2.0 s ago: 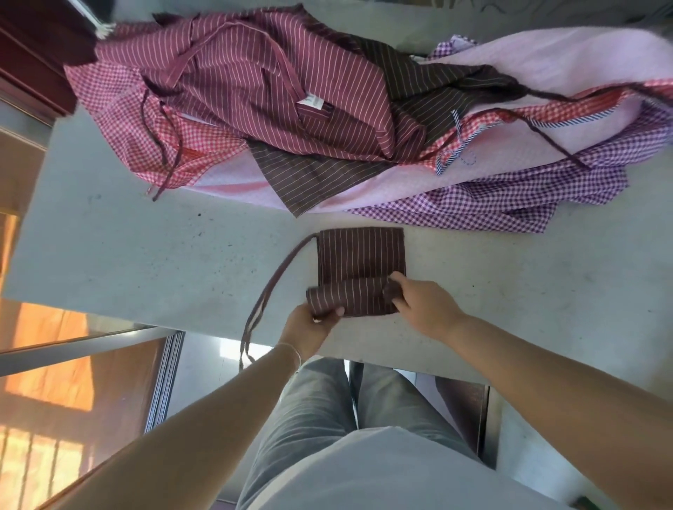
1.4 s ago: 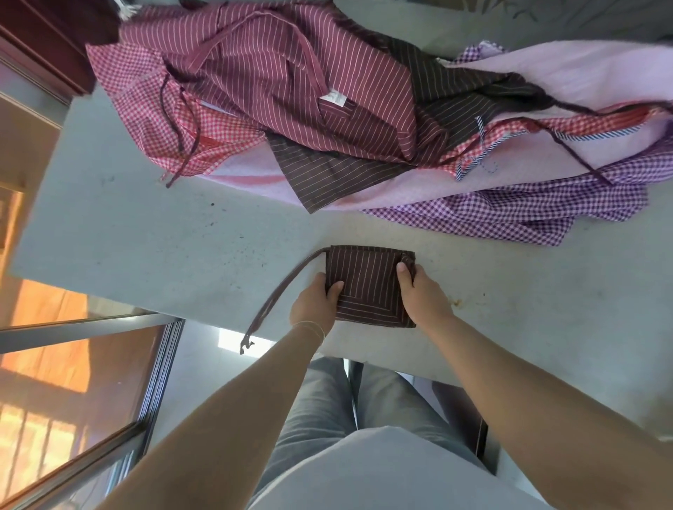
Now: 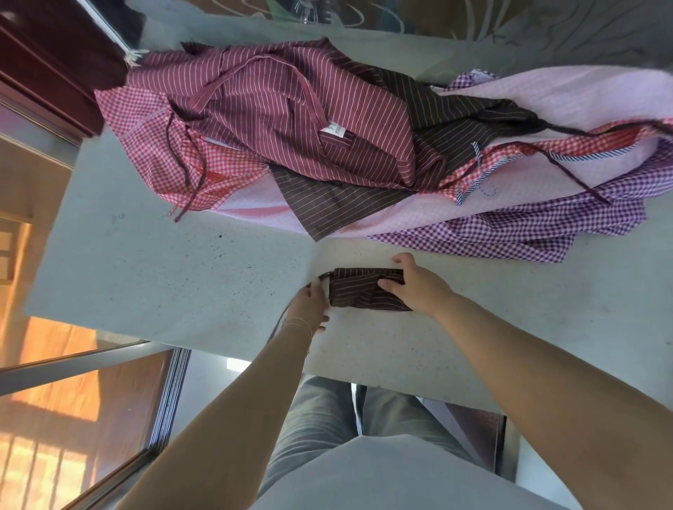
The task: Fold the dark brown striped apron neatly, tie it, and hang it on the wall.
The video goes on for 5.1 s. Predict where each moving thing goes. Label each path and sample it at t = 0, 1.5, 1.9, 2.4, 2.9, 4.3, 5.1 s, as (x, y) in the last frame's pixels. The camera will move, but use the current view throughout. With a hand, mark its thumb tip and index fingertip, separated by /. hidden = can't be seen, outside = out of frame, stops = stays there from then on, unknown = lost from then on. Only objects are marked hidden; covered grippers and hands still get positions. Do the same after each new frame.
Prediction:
dark brown striped apron: (366, 289) (288, 170) (191, 155) (182, 140) (238, 116) outside (344, 62)
left hand: (323, 279)/(326, 291) (327, 193)/(336, 166) (224, 198)/(277, 181) (204, 161)/(259, 142) (228, 113)/(289, 94) outside (344, 15)/(351, 15)
right hand: (380, 278)/(394, 260) (424, 84)/(399, 113) (346, 26)/(330, 47) outside outside (431, 83)/(457, 137) (435, 67)/(442, 131)

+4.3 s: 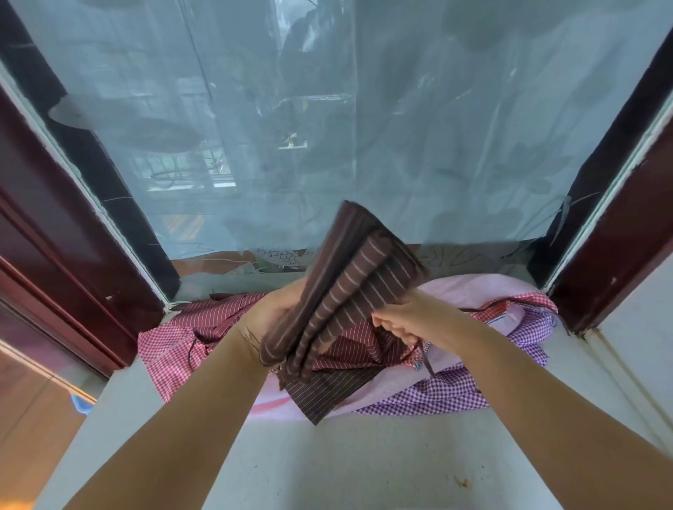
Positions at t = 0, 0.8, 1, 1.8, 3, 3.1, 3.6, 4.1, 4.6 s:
dark brown striped apron: (342, 286) (331, 307) (316, 286) (388, 306) (357, 328) (363, 332) (376, 287) (347, 296) (354, 316)
left hand: (343, 294)/(364, 294) (326, 288)/(328, 286) (308, 272)/(313, 272) (368, 306)/(377, 280) (375, 299)/(378, 297) (377, 306)/(378, 292) (364, 275)/(372, 269) (350, 287)/(365, 291) (336, 294)/(348, 300)
right hand: (366, 311)/(382, 329) (365, 310)/(374, 328) (366, 325)/(375, 347) (423, 211)/(417, 223) (356, 266)/(377, 271) (354, 275)/(376, 280) (385, 278)/(390, 294) (363, 290)/(373, 296) (370, 300)/(372, 300)

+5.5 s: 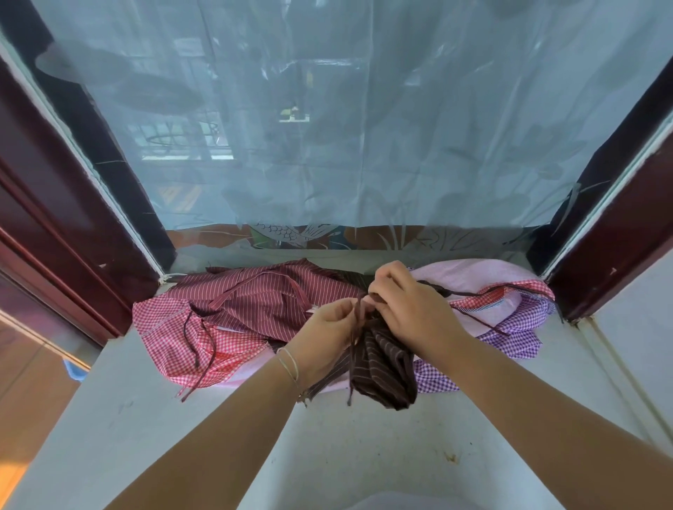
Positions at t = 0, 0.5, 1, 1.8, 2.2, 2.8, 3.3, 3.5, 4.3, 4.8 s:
dark brown striped apron: (381, 355) (370, 350) (381, 331) (388, 321) (372, 327) (374, 330) (372, 312) (369, 306) (352, 284) (382, 298)
left hand: (366, 312)/(381, 316) (374, 312)/(378, 311) (360, 287)/(370, 285) (364, 293)/(379, 287) (376, 289)/(378, 268) (373, 269)/(374, 268) (369, 270)/(370, 266) (362, 257)/(367, 256) (345, 246)/(347, 242) (347, 244)/(349, 245)
right hand: (368, 295)/(376, 296) (352, 301)/(352, 301) (377, 271)/(366, 253) (393, 269)/(375, 264) (373, 281)/(358, 273) (382, 271)/(374, 283) (379, 264)/(388, 273) (372, 263)/(376, 266) (381, 242)/(400, 273) (423, 235)/(428, 254)

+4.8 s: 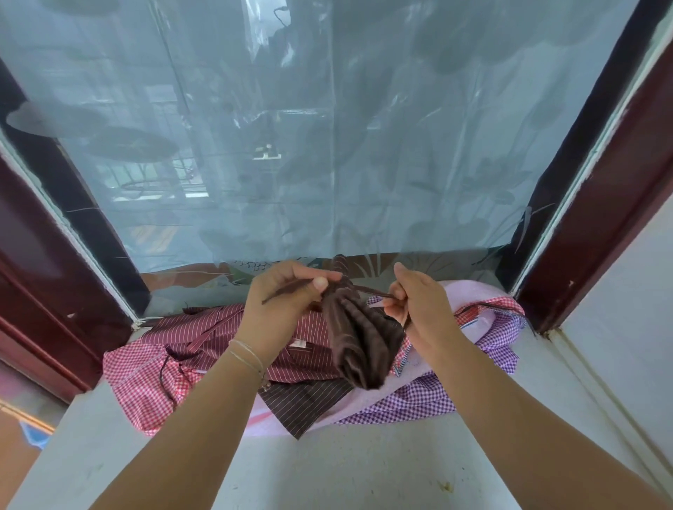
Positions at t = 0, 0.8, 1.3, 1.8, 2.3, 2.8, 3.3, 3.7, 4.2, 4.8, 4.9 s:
dark brown striped apron: (360, 328) (338, 345) (340, 344) (348, 341) (360, 343) (364, 330) (381, 336) (379, 300) (491, 296) outside outside
left hand: (323, 279)/(325, 280) (349, 290)/(345, 308) (357, 289)/(353, 308) (332, 277)/(346, 290) (354, 293)/(347, 283) (356, 294)/(344, 294) (356, 294)/(350, 297) (364, 288)/(357, 292) (483, 351)/(458, 269) (600, 251)/(654, 218) (652, 233)/outside
right hand: (394, 265)/(400, 283) (331, 282)/(326, 248) (347, 290)/(351, 283) (347, 299)/(342, 289) (354, 281)/(352, 302) (354, 285)/(363, 292) (360, 286)/(376, 290) (404, 269)/(422, 284) (523, 247)/(521, 273) outside outside

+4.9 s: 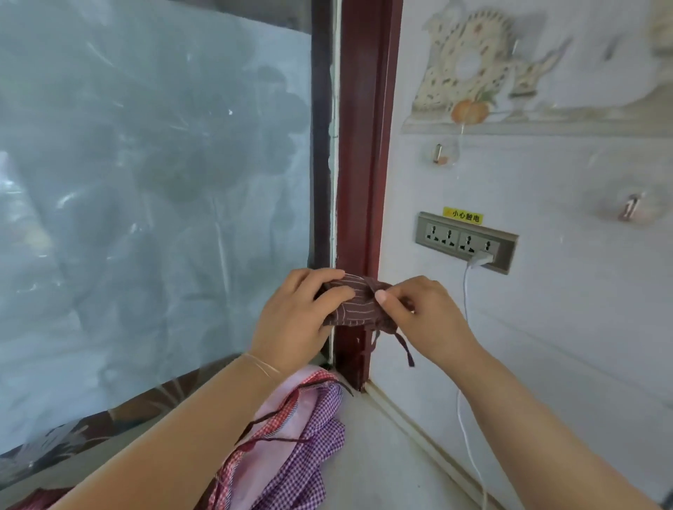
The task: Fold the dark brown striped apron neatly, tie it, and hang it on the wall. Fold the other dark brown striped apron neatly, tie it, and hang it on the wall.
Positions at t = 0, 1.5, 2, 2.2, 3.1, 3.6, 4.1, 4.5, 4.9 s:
dark brown striped apron: (360, 302) (489, 37) (492, 43) (493, 45) (485, 122) hidden hidden hidden hidden
dark brown striped apron with coffee logo: outside outside outside outside outside outside outside (189, 453) (188, 483)
left hand: (328, 315)/(351, 288) (497, 35)/(493, 28) (501, 40)/(493, 36) (507, 39)/(497, 33) (349, 299)/(343, 303) outside/(177, 508) (184, 488)/(182, 477) (170, 505)/(159, 489) (141, 448)/(138, 433)
right hand: (376, 291)/(383, 311) (513, 43)/(505, 53) (520, 44)/(520, 47) (524, 43)/(520, 44) (347, 331)/(351, 336) (269, 493)/(275, 504) (249, 495)/(252, 507) (253, 482)/(256, 497) (231, 479)/(230, 487)

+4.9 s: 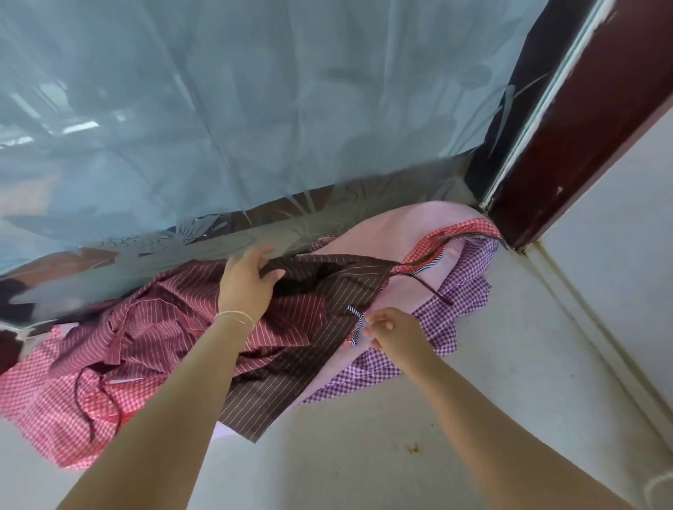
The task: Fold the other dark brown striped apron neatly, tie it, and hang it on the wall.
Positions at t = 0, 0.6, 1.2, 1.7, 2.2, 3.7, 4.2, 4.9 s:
dark brown striped apron with coffee logo: (326, 310) (266, 258) (231, 260) (158, 163) (168, 210) (330, 391) (306, 375) (317, 362)
maroon striped apron: (173, 321) (236, 351) (233, 435) (206, 464) (245, 461) stops
left hand: (279, 266)/(274, 249) (40, 146)/(1, 141) (19, 213)/(32, 172) outside outside (266, 438)/(293, 421) (217, 327)/(216, 331) (235, 357)/(237, 334)
right hand: (372, 322)/(369, 326) (347, 185)/(329, 189) (235, 192)/(252, 164) outside outside (356, 346)/(361, 331) (328, 311)/(337, 305) (220, 384)/(227, 383)

